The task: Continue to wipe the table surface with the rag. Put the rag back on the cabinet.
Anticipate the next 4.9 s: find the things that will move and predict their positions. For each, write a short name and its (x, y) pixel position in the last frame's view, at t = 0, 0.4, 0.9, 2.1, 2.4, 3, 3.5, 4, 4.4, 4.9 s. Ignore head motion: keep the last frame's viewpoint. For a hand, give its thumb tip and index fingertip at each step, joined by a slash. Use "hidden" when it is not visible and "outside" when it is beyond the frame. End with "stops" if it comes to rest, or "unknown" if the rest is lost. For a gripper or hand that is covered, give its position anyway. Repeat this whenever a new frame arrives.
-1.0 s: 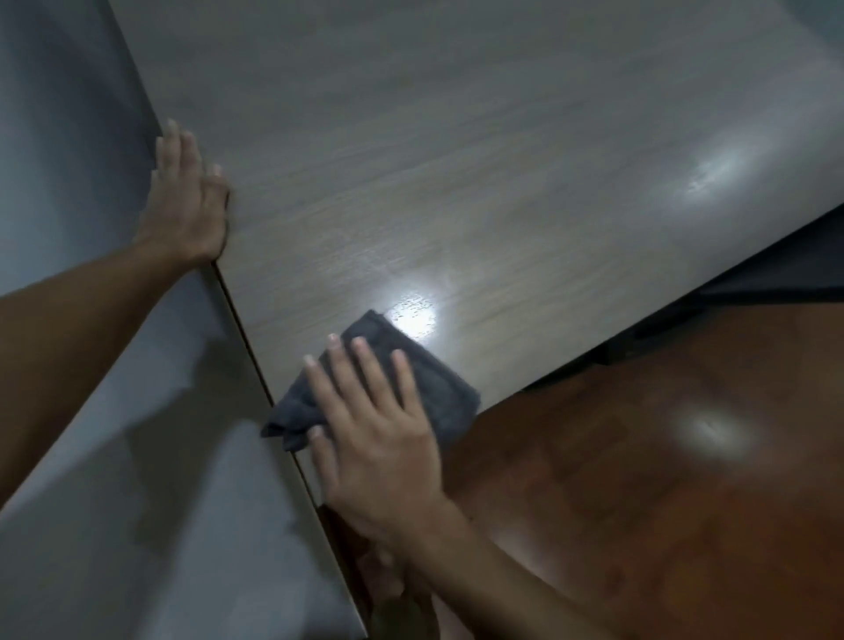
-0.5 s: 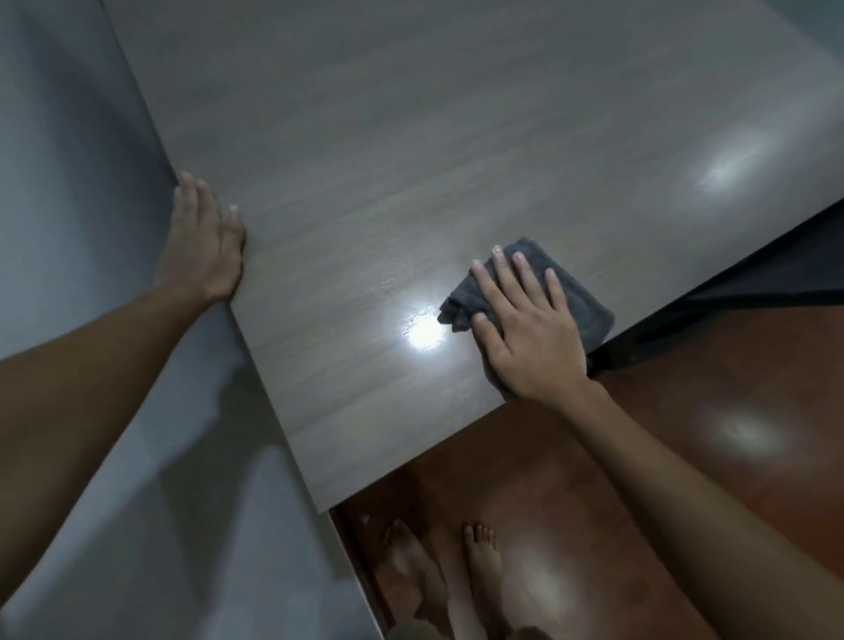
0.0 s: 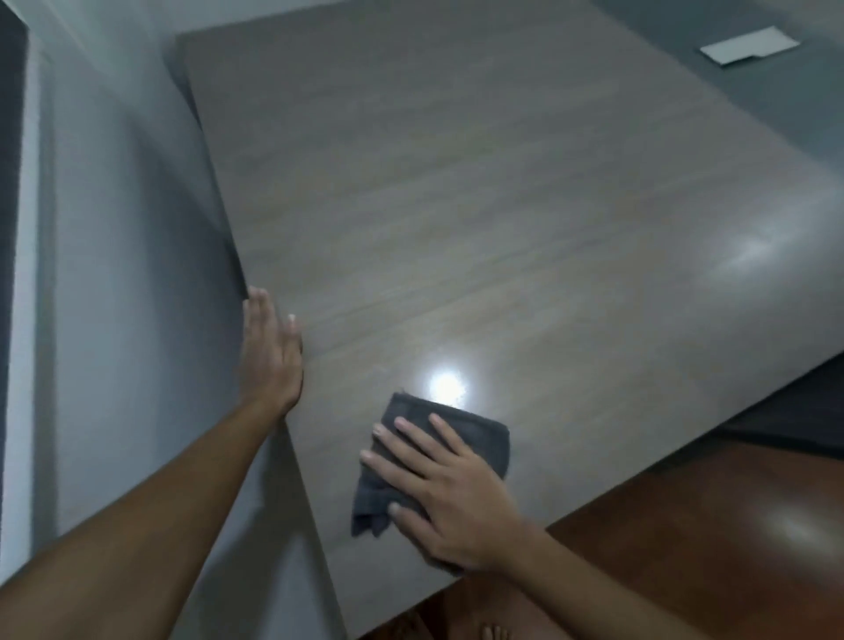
dark gray rag: (430, 465) (385, 309) (272, 206) (365, 416) (523, 392) (538, 449) (538, 470) (538, 463) (553, 465) (771, 290)
left hand: (288, 319)/(257, 295) (279, 314)/(240, 301) (275, 311)/(235, 304) (353, 535)/(287, 519) (357, 537)/(290, 525) (388, 497)/(300, 494) (505, 442)/(464, 440) (500, 460)/(470, 461) (513, 460)/(485, 448) (740, 269)/(711, 254)
right hand: (391, 501)/(372, 446) (350, 331)/(339, 296) (237, 228)/(224, 202) (340, 456)/(312, 415) (484, 409)/(462, 363) (488, 474)/(478, 412) (525, 419)/(492, 391) (524, 416)/(499, 394) (556, 406)/(540, 381) outside

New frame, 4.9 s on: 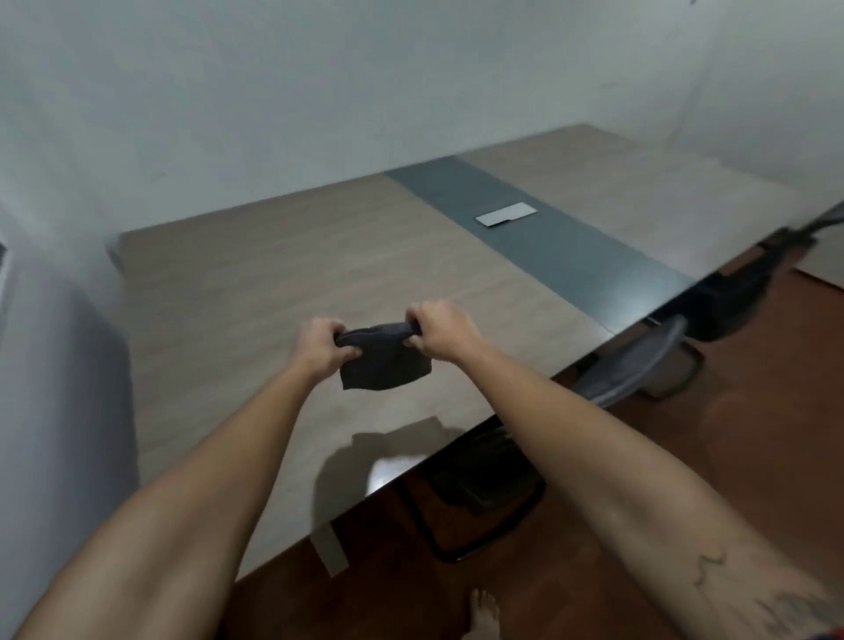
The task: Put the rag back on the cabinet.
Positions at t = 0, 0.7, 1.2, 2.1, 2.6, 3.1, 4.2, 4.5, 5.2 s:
dark gray rag: (384, 356) (706, 281) outside outside outside outside outside outside outside
left hand: (363, 348)/(353, 342) (680, 252)/(674, 244) outside outside outside outside outside outside outside
right hand: (412, 335)/(416, 325) (746, 263)/(759, 253) outside outside outside outside outside outside outside

